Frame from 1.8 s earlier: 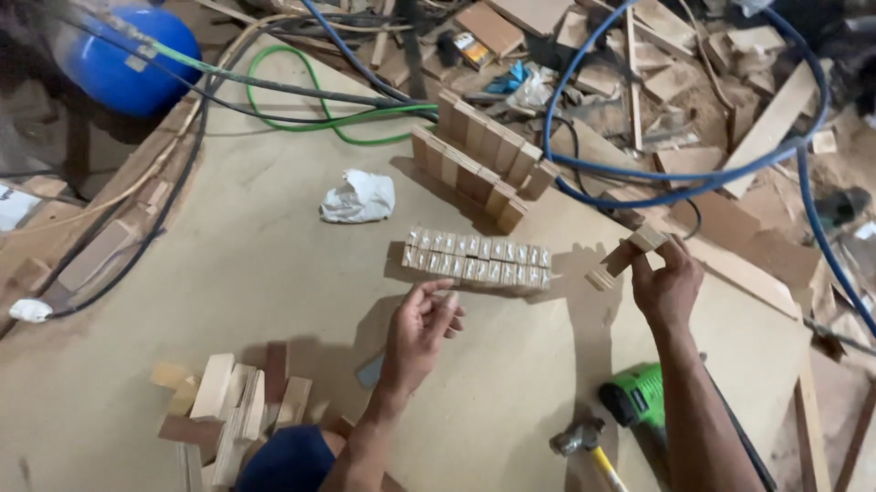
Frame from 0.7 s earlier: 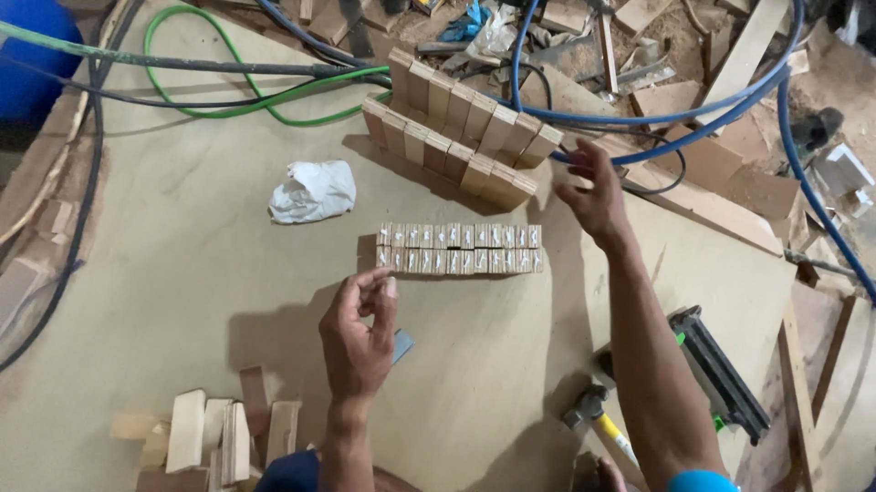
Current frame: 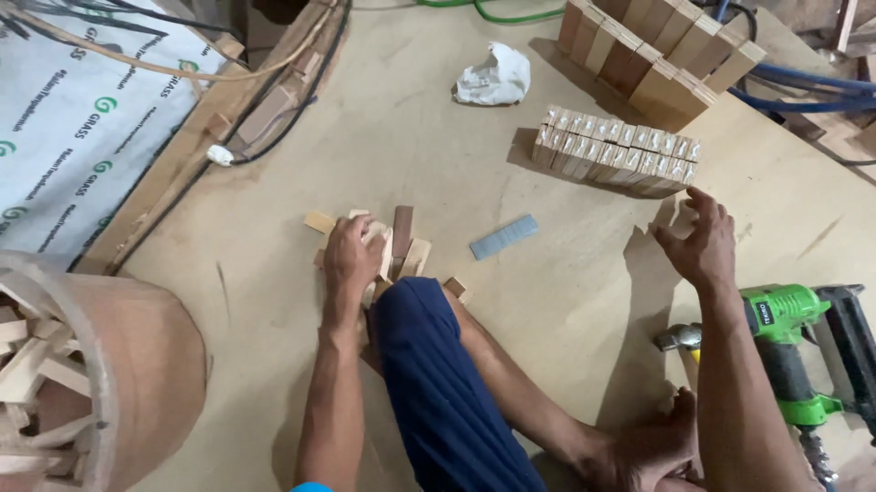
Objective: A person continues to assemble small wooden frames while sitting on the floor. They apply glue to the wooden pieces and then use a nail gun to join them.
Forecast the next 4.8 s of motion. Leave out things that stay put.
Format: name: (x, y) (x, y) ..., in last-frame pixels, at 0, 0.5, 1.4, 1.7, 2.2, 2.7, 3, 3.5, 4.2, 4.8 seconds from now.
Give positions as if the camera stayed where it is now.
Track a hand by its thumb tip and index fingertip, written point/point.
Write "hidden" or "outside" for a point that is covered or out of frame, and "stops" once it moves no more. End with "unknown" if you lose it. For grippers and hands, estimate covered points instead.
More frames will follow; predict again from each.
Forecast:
green pneumatic nail gun: (801, 353) (801, 353) (801, 353) (801, 353) (801, 353) (801, 353) (801, 353) (801, 353) (800, 339) outside
plywood strip with reddish-brown face: (361, 227) (390, 210) (563, 262) (683, 240) (687, 234) (684, 232) (677, 231) (679, 231) (696, 237) (713, 238)
glue-tipped plywood block: (682, 178) (677, 179) (721, 247) (730, 247) (726, 259) (728, 260) (731, 259) (727, 260) hidden hidden
left hand: (382, 238)/(371, 219) (417, 215)/(400, 209) (584, 229)/(617, 243) (717, 265)/(729, 229) (727, 260)/(748, 234) (724, 258)/(745, 235) (722, 258)/(738, 235) (724, 259)/(739, 237) (719, 261)/(726, 238) (714, 238)/(714, 245)
right hand: (653, 232)/(691, 191) (652, 209)/(692, 178) (710, 262)/(731, 243) (713, 263)/(736, 247) (709, 261)/(733, 249) (708, 266)/(735, 249) (708, 264)/(735, 247) (709, 265)/(731, 248) (758, 372)/(825, 340) outside

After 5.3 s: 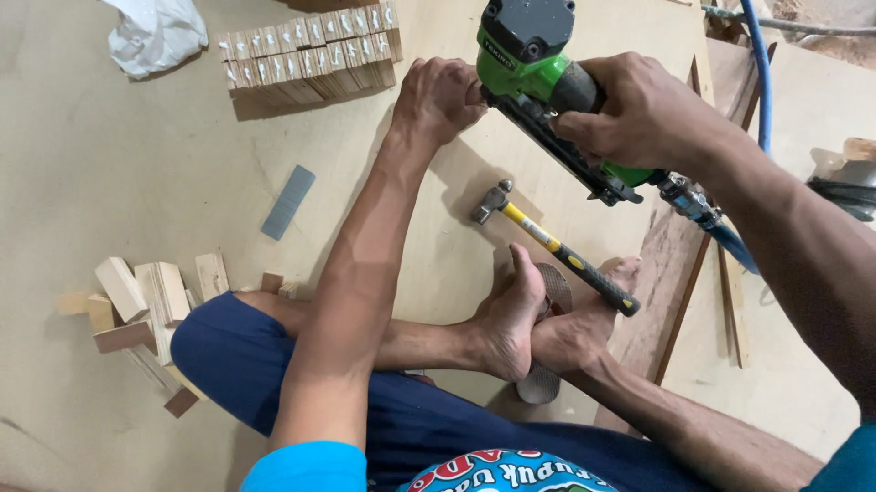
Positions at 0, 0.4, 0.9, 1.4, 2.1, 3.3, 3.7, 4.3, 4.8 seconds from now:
green pneumatic nail gun: (561, 93) (558, 88) (561, 74) (565, 78) (604, 146) stops
plywood strip with reddish-brown face: (474, 93) (473, 93) (476, 92) (468, 101) (419, 223) (370, 216) (388, 143) (461, 89) (456, 101)
glue-tipped plywood block: hidden hidden hidden hidden (491, 196) (420, 221) (406, 179) hidden hidden
glue-tipped plywood block: (391, 27) (391, 27) (391, 27) (391, 27) (391, 27) (391, 27) (443, 42) (473, 112) (474, 119)
left hand: (470, 101)/(467, 110) (473, 95)/(462, 104) (470, 90)/(461, 103) (479, 112)/(474, 98) (459, 245)/(426, 198) (391, 229)/(367, 206) (413, 147)/(385, 126) (476, 114)/(469, 76) (475, 119)/(469, 86)
right hand: (557, 125)/(562, 121) (551, 119)/(555, 105) (551, 99)/(560, 98) (570, 138)/(583, 91) (549, 180)/(563, 111) (414, 61)/outside (446, 65)/(442, 35) (482, 118)/(469, 92) (483, 118)/(469, 94)

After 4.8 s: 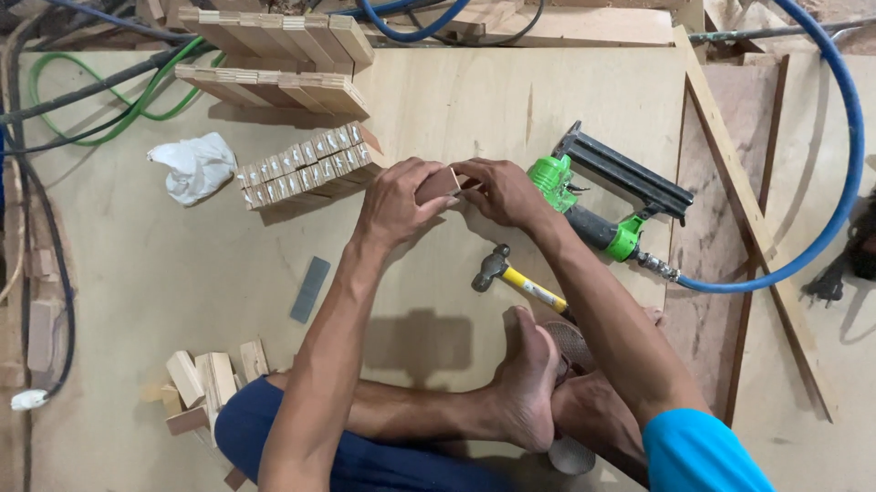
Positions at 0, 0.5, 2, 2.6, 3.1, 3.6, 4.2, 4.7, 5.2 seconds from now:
green pneumatic nail gun: (600, 195) (600, 195) (600, 195) (577, 169) (508, 173) (500, 178) (503, 171) (587, 157) (596, 179)
plywood strip with reddish-brown face: (435, 184) (437, 183) (438, 181) (450, 172) (447, 173) (446, 177) (442, 174) (429, 225) (406, 337)
glue-tipped plywood block: (456, 195) (458, 192) (455, 193) hidden hidden hidden hidden (463, 214) (465, 329)
left hand: (454, 198)/(446, 168) (452, 200)/(445, 166) (446, 190)/(440, 171) (445, 184)/(441, 180) (449, 178)/(449, 186) (457, 184)/(447, 187) (435, 179)/(444, 194) (453, 243)/(434, 205) (436, 362)/(409, 321)
right hand: (465, 192)/(449, 173) (462, 191)/(450, 176) (481, 207)/(491, 144) (547, 199)/(578, 203) (488, 205)/(512, 208) (476, 208)/(493, 204) (474, 202)/(492, 204) (571, 188)/(591, 146) (575, 230)/(594, 168)

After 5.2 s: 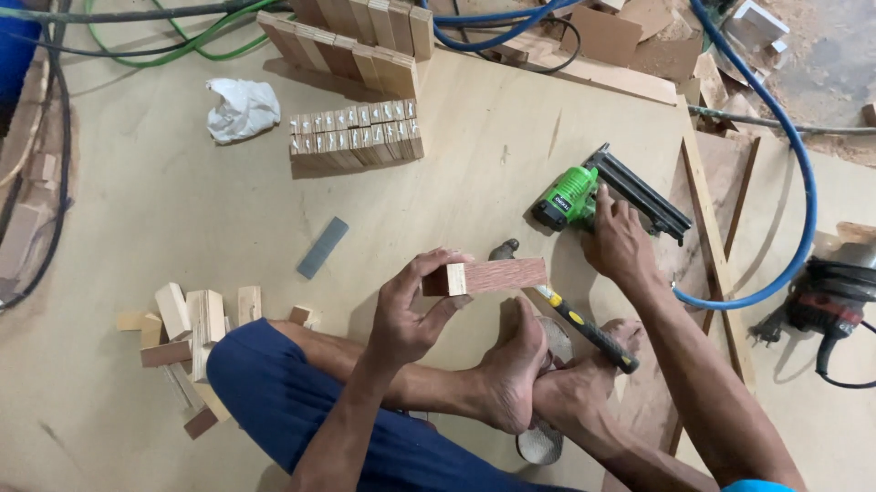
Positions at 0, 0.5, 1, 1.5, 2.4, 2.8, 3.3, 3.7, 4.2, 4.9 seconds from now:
plywood strip with reddish-brown face: (442, 280) (433, 284) (467, 81) (439, 59) stops
glue-tipped plywood block: hidden (479, 315) (488, 103) (429, 71) stops
glue-tipped plywood block: (504, 275) (475, 256) (489, 46) (444, 28) stops
pale yellow plywood strip: hidden hidden (237, 301) (237, 301) (267, 258) (385, 214) (473, 193) (475, 201) (477, 200) (481, 185)
glue-tipped plywood block: (415, 138) (415, 138) (415, 138) (415, 138) (464, 144) (512, 155) stops
left hand: (472, 301)/(456, 259) (436, 258)/(446, 248) (376, 218)/(386, 210) (331, 224)/(318, 215) (269, 250)/(261, 248) (388, 204)/(393, 180) (495, 219)/(472, 181) (482, 215)/(476, 180) (479, 193)/(484, 176) (484, 167)/(483, 155)
right hand: (580, 238)/(606, 187) (493, 271)/(485, 242) (487, 47)/(497, 49) (438, 109)/(443, 77) (458, 158)/(476, 132) (504, 170)/(525, 145) (513, 177)/(524, 153) stops

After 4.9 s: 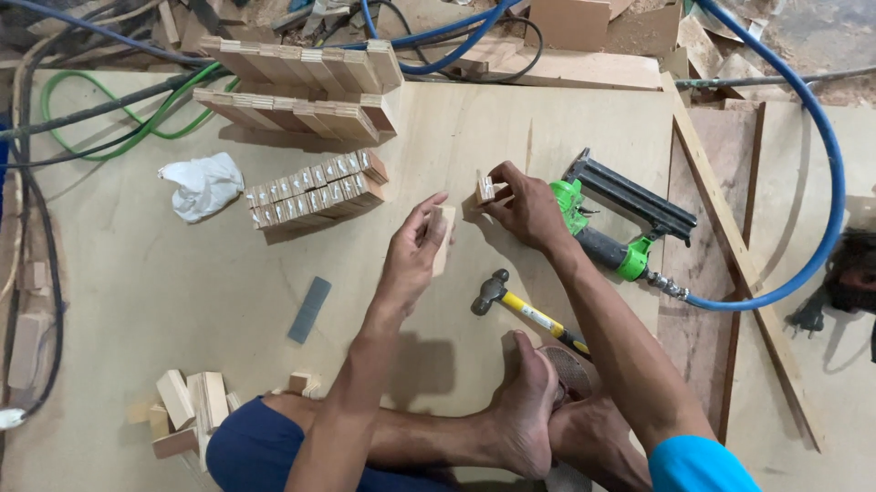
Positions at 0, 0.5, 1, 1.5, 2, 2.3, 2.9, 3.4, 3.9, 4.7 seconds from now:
green pneumatic nail gun: (613, 219) (613, 219) (613, 219) (613, 219) (613, 219) (613, 219) (594, 192) (554, 191) stops
pale yellow plywood strip: (441, 239) (471, 188) (478, 187) (477, 189) (473, 189) (475, 188) (482, 184) (482, 198) hidden hidden
left hand: (442, 218)/(444, 198) (484, 202)/(481, 174) (483, 201)/(483, 174) (481, 201)/(480, 178) (474, 201)/(474, 176) (474, 199)/(475, 175) (483, 195)/(473, 192) (484, 193)/(473, 192) (483, 191)/(476, 194) (498, 170)/(478, 195)
right hand: (485, 210)/(492, 183) (488, 208)/(490, 184) (482, 208)/(488, 186) (481, 206)/(488, 184) (481, 210)/(486, 183) (477, 208)/(485, 180) (602, 229)/(620, 175) (544, 208)/(565, 189) (535, 200)/(559, 193) (537, 202)/(555, 195)

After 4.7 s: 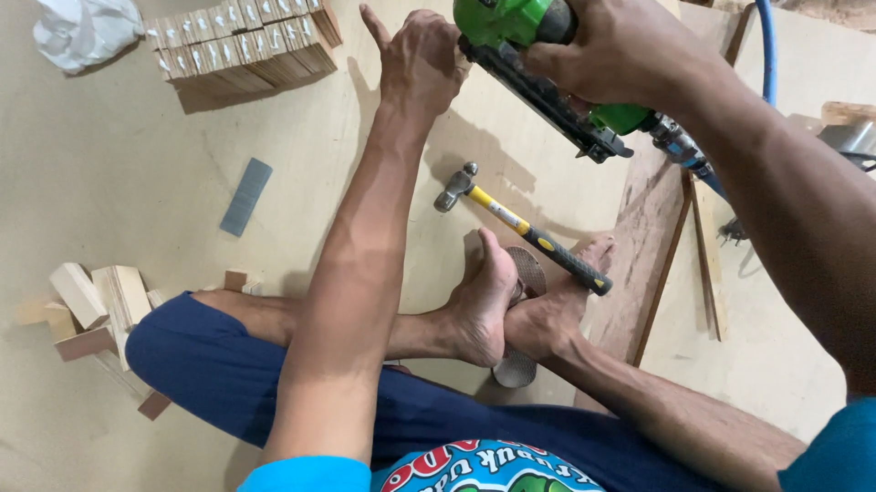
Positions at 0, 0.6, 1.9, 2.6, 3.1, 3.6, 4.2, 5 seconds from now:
green pneumatic nail gun: (547, 55) (565, 44) (574, 118) stops
pale yellow plywood strip: hidden (449, 65) (305, 240) outside (124, 313) (330, 154) (397, 75) (399, 77)
glue-tipped plywood block: hidden hidden (332, 181) (25, 333) (210, 298) (358, 171) hidden hidden
glue-tipped plywood block: (324, 18) (324, 18) (324, 18) (324, 18) (324, 18) (385, 42) (419, 85) (421, 89)
left hand: (477, 37)/(451, 68) (457, 80)/(453, 51) (257, 215)/(250, 198) outside (147, 324)/(129, 281) (361, 166)/(332, 125) (402, 91)/(399, 65) (408, 91)/(404, 68)
right hand: (531, 58)/(551, 53) (584, 81)/(592, 41) (359, 176)/(356, 160) (256, 284)/(213, 255) (354, 27)/outside (396, 62)/(379, 21) (424, 98)/(407, 68) (426, 94)/(406, 67)

